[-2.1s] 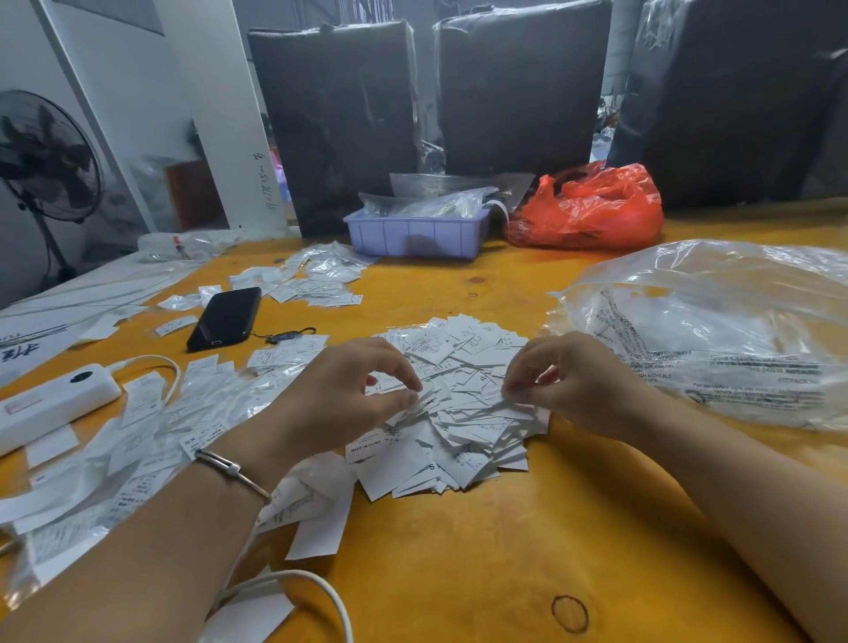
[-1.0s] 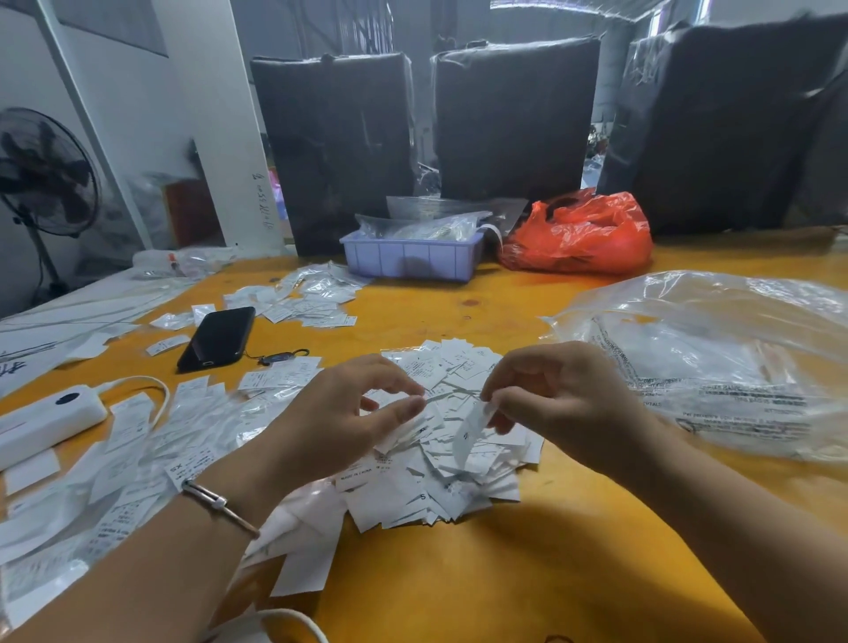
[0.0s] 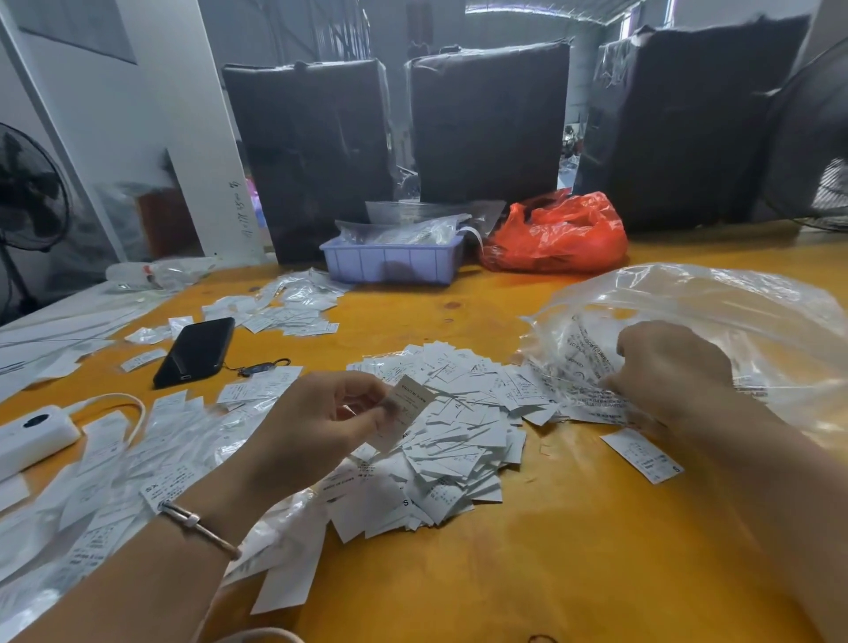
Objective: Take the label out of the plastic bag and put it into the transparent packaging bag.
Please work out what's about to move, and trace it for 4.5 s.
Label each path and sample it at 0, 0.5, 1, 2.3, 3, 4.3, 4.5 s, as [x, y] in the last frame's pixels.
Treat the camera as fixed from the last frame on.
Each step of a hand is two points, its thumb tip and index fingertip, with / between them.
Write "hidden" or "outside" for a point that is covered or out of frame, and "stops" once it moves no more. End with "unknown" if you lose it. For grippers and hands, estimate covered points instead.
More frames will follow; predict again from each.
white printed label: [399, 412] [401, 416] [403, 417] [426, 425] [422, 422] [434, 396] [464, 387]
small transparent packaging bag: hidden hidden hidden [445, 385] [418, 406] stops
left hand: [392, 410]/[404, 416] [395, 412]/[405, 420] [394, 414]/[404, 420] [419, 428]/[426, 435] [418, 423]/[430, 424] [422, 430]/[426, 408] [417, 423]/[421, 420]
right hand: [607, 370]/[628, 364] [626, 369]/[630, 360] [613, 342]/[604, 339] [447, 427]/[428, 373] [435, 384]/[436, 394] [429, 414]/[441, 427] [457, 414]/[433, 381]

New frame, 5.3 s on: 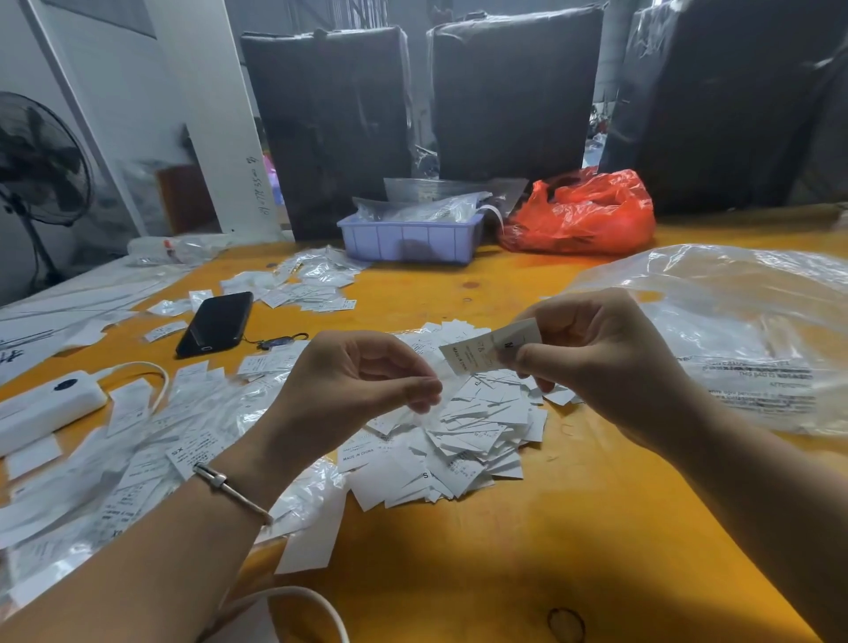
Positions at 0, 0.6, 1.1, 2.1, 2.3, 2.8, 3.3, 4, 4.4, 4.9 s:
white printed label: [490, 347] [490, 352] [481, 373] [425, 418] [424, 412] [418, 413] hidden hidden hidden hidden
small transparent packaging bag: [439, 379] [438, 378] [442, 385] [425, 416] [424, 412] [418, 411] [301, 410] hidden hidden hidden
left hand: [438, 393]/[435, 378] [438, 394]/[436, 381] [442, 401]/[441, 387] [444, 391]/[443, 378] [442, 387]/[441, 368] [426, 374]/[427, 381] [289, 361]/[319, 371] [407, 411]/[407, 378] [413, 398]/[414, 376] [429, 397]/[429, 355]
right hand: [507, 355]/[491, 350] [505, 356]/[491, 353] [500, 377]/[484, 375] [448, 386]/[442, 379] [459, 385]/[454, 356] [483, 366]/[475, 354] [479, 394]/[478, 332] [476, 397]/[473, 365] [464, 428]/[463, 385] [474, 358]/[468, 356]

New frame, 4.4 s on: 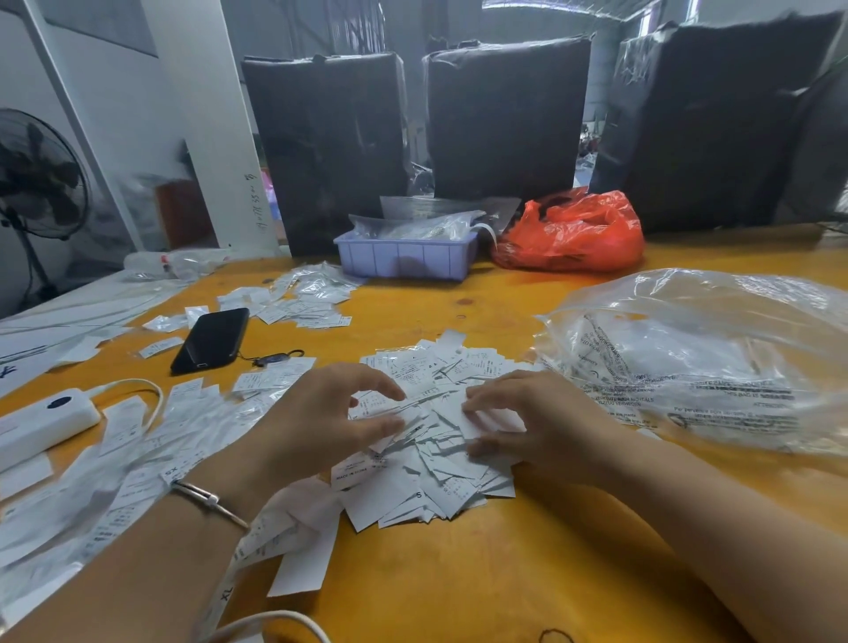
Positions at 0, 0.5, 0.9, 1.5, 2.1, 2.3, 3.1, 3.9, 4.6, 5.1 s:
white printed label: hidden [453, 392] [419, 387] [408, 398] [407, 401] [407, 402] [436, 421] [430, 402] [496, 369] [456, 420]
small transparent packaging bag: hidden hidden hidden hidden hidden hidden [466, 387] [430, 399] [433, 377] [434, 398]
left hand: [407, 417]/[409, 394] [422, 416]/[423, 374] [409, 398]/[416, 400] [396, 406]/[412, 402] [398, 407]/[412, 403] [399, 409]/[413, 405] [436, 436]/[439, 430] [429, 409]/[437, 404] [419, 410]/[422, 359] [432, 424]/[436, 373]
right hand: [457, 447]/[457, 403] [467, 378]/[461, 375] [478, 376]/[475, 371] [644, 365]/[648, 361] [630, 352]/[620, 355] [627, 324]/[621, 324] [477, 364]/[452, 363] [435, 398]/[446, 390] [525, 357]/[492, 345] [452, 403]/[452, 415]

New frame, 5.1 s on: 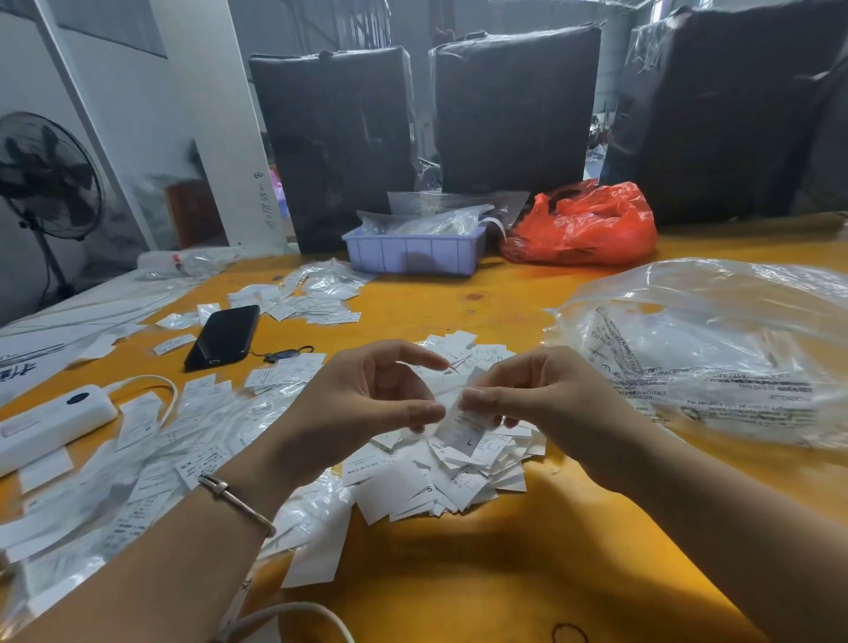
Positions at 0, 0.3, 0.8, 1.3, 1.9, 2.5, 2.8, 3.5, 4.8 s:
white printed label: [466, 415] [488, 400] [467, 429] [470, 434] [508, 349] [500, 333] [485, 351] [490, 387] [433, 435]
small transparent packaging bag: [444, 392] [448, 390] [452, 398] [457, 405] [441, 388] [445, 397] [451, 401] [453, 414] [433, 432]
left hand: [443, 419]/[445, 368] [437, 400]/[438, 399] [441, 412]/[441, 398] [457, 424]/[456, 415] [445, 405]/[433, 411] [450, 416]/[434, 411] [454, 425]/[440, 415] [456, 425]/[450, 422] [446, 407]/[451, 398]
right hand: [462, 398]/[462, 410] [475, 390]/[480, 394] [446, 412]/[461, 426] [448, 413]/[465, 427] [512, 360]/[505, 301] [517, 345]/[520, 327] [496, 353]/[506, 351] [493, 374]/[500, 378] [471, 404]/[464, 380]

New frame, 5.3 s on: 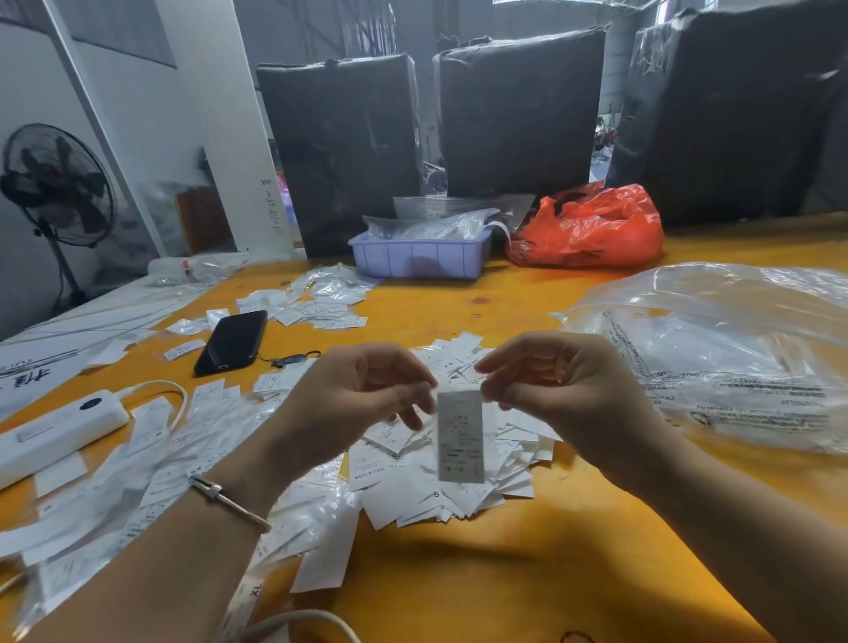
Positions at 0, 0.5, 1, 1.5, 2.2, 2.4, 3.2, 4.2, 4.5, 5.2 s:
white printed label: [460, 436] [487, 453] hidden hidden hidden hidden hidden hidden hidden hidden
small transparent packaging bag: [460, 432] [486, 449] [324, 440] hidden hidden hidden hidden hidden hidden hidden
small transparent packaging bag: hidden hidden hidden hidden hidden hidden [461, 424] [429, 388] [432, 381] [457, 403]
left hand: [426, 395]/[431, 392] [461, 418]/[474, 382] [321, 388]/[352, 407] [311, 381]/[345, 396] [371, 387]/[401, 403] [374, 387]/[403, 402] [458, 416]/[453, 407] [439, 398]/[431, 408] [432, 395]/[439, 397] [457, 423]/[444, 424]
right hand: [494, 389]/[480, 373] [473, 400]/[466, 382] [630, 338]/[614, 348] [689, 360]/[677, 359] [665, 352]/[665, 353] [670, 333]/[661, 352] [461, 398]/[452, 415] [708, 340]/[692, 320] [699, 359]/[691, 335] [461, 428]/[474, 427]

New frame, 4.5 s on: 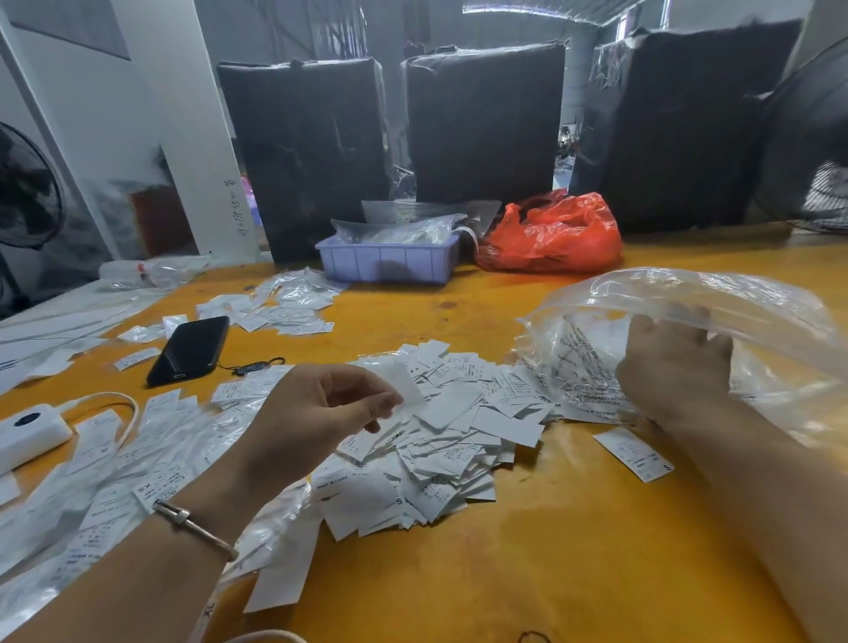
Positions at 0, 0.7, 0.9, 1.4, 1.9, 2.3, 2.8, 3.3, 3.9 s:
small transparent packaging bag: [395, 387] [419, 409] [413, 389] [389, 379] [395, 377] [413, 391] [419, 398] stops
white printed label: hidden hidden hidden hidden [461, 426] [473, 364] [485, 335] [469, 354] [471, 377]
left hand: [395, 402]/[402, 403] [419, 429]/[405, 430] [400, 384]/[403, 398] [385, 385]/[374, 377] [386, 382]/[389, 387] [399, 398]/[396, 399] [405, 408]/[404, 405] [413, 418]/[409, 407] [412, 417]/[410, 412]
right hand: [651, 360]/[644, 338] [421, 434]/[436, 433] [429, 398]/[433, 415] [446, 414]/[441, 370] [426, 420]/[435, 419] [488, 353]/[479, 354] [480, 348]/[492, 328] [458, 362]/[474, 347] [465, 380]/[469, 374]

